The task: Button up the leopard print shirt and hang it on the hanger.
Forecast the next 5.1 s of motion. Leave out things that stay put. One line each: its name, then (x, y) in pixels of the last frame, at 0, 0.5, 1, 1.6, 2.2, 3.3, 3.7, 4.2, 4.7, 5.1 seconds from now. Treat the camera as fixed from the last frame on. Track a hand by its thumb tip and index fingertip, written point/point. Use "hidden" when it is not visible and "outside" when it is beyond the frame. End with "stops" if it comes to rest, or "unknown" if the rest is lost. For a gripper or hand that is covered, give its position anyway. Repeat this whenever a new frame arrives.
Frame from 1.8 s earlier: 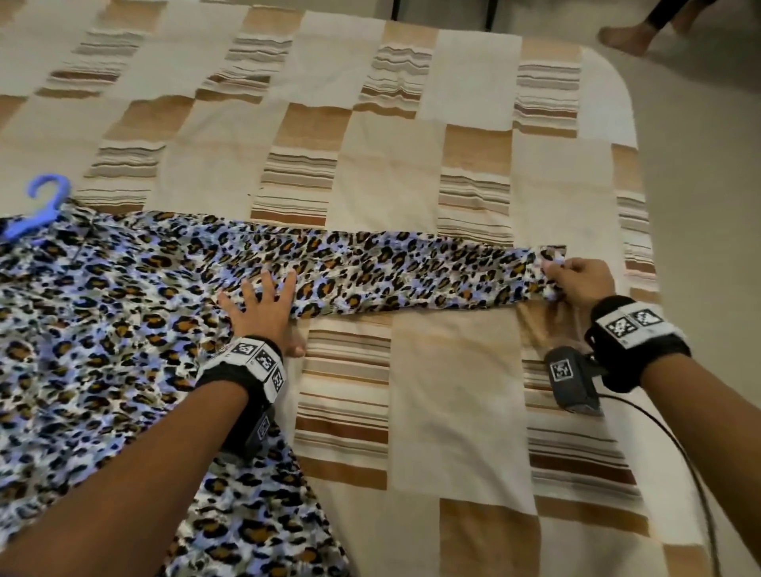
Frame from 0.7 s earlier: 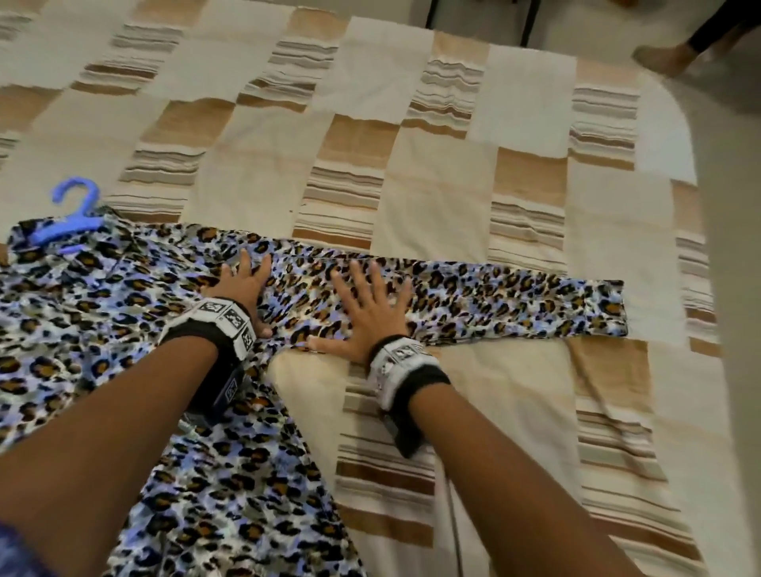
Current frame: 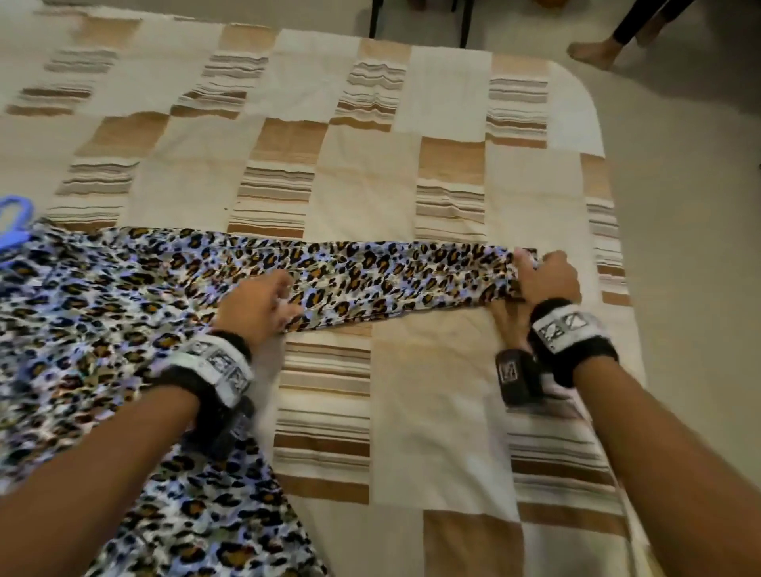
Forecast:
leopard print shirt: (59, 381) (16, 422) (34, 413) (87, 391) outside outside outside outside outside outside
left hand: (298, 308)/(291, 281) (313, 345)/(310, 350) (360, 308)/(351, 269) (361, 318)/(348, 274) (194, 401)/(188, 356) outside outside outside outside outside
right hand: (517, 257)/(538, 266) (530, 328)/(544, 311) (541, 275)/(550, 298) (384, 313)/(393, 275) (349, 364)/(358, 372) outside outside outside outside outside

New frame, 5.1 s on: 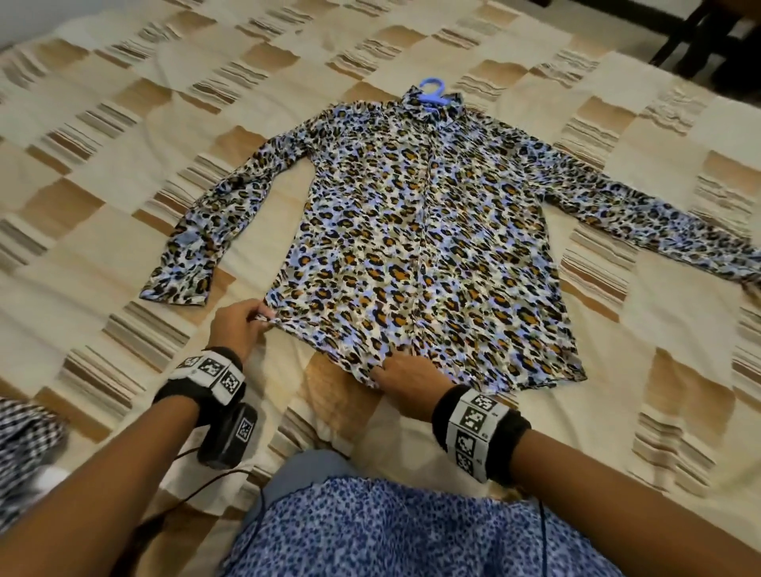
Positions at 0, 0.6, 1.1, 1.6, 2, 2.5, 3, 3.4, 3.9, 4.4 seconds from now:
leopard print shirt: (424, 238) (427, 238) (430, 236) (423, 242) (432, 247) (428, 231) (431, 225) (427, 226) (427, 227) (418, 203)
left hand: (256, 325)/(268, 321) (388, 282)/(392, 274) (461, 338)/(434, 297) (443, 269)/(429, 236) (450, 209)/(454, 185) (449, 175)/(447, 153) (456, 175)/(442, 140) (444, 194)/(425, 149) (399, 195)/(381, 174) (181, 261)/(177, 251)
right hand: (386, 378)/(378, 373) (439, 297)/(447, 280) (526, 343)/(557, 311) (473, 267)/(495, 236) (459, 199)/(476, 172) (456, 187)/(474, 153) (452, 194)/(464, 161) (512, 169)/(533, 154) (449, 170)/(464, 145) (340, 195)/(338, 177)

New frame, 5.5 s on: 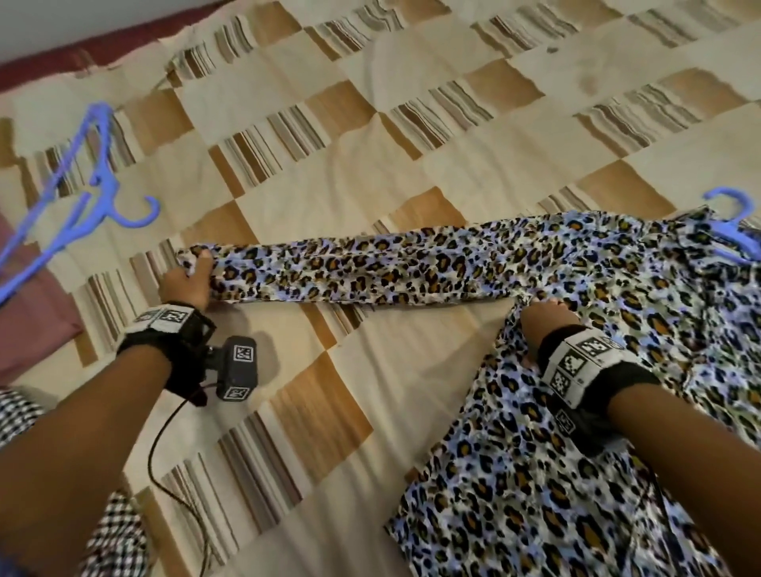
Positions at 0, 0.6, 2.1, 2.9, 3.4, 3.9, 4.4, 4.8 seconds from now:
leopard print shirt: (654, 404) (647, 401) (659, 442) (672, 504) (670, 558) (669, 518) (683, 548) (635, 483)
left hand: (207, 252)/(202, 283) (195, 246)/(191, 250) (509, 382)/(528, 344) (430, 473)/(442, 434) (390, 532)/(389, 515) outside outside/(618, 557) (686, 420)/(705, 386)
right hand: (532, 335)/(535, 319) (529, 334)/(535, 316) (537, 365)/(547, 328) outside/(580, 482) outside outside outside (739, 447)/outside

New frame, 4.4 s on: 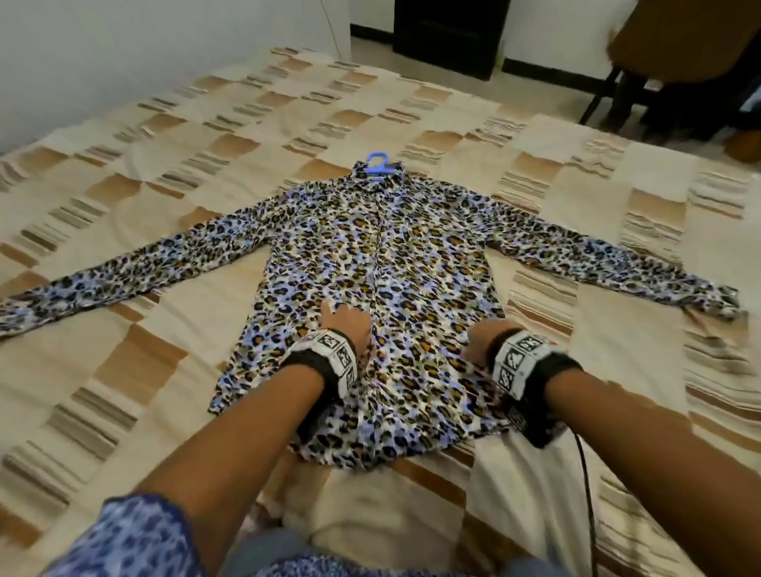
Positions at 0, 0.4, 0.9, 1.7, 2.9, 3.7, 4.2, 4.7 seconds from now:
leopard print shirt: (378, 297) (382, 304) (382, 285) (381, 274) (426, 161) outside outside hidden
blue plastic hanger: (379, 168) (379, 168) (379, 168) (378, 169) (441, 20) outside outside hidden
left hand: (369, 332)/(361, 328) (376, 251)/(381, 234) (378, 229)/(362, 215) (362, 251)/(333, 222) (393, 40)/(381, 31) outside outside unknown
right hand: (461, 353)/(475, 346) (406, 251)/(415, 231) (434, 243)/(449, 226) (386, 173)/(393, 174) (461, 30)/(452, 20) outside outside unknown

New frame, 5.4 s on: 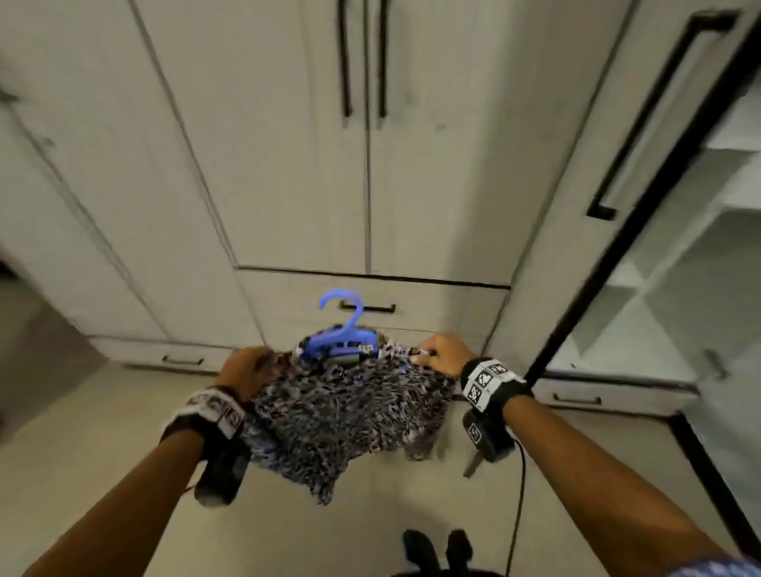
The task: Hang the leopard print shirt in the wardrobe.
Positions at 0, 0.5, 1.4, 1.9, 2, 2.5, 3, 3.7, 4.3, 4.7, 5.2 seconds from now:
leopard print shirt: (345, 410) (486, 491) outside outside outside outside outside outside outside hidden hidden
blue plastic hanger: (342, 337) (499, 451) outside outside outside outside outside outside hidden hidden hidden
left hand: (278, 367)/(270, 372) (431, 441)/(414, 428) outside outside outside outside outside outside outside unknown
right hand: (411, 359)/(433, 365) (569, 519)/(570, 526) outside outside outside unknown

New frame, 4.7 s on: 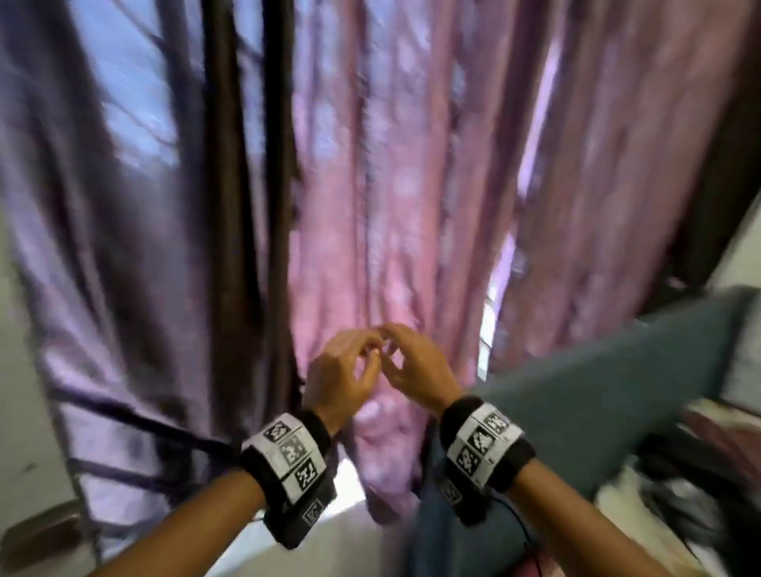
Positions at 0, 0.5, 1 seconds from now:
left hand: (375, 350)/(384, 345) outside/(622, 551) (659, 567)/(661, 521)
right hand: (372, 353)/(368, 339) outside outside

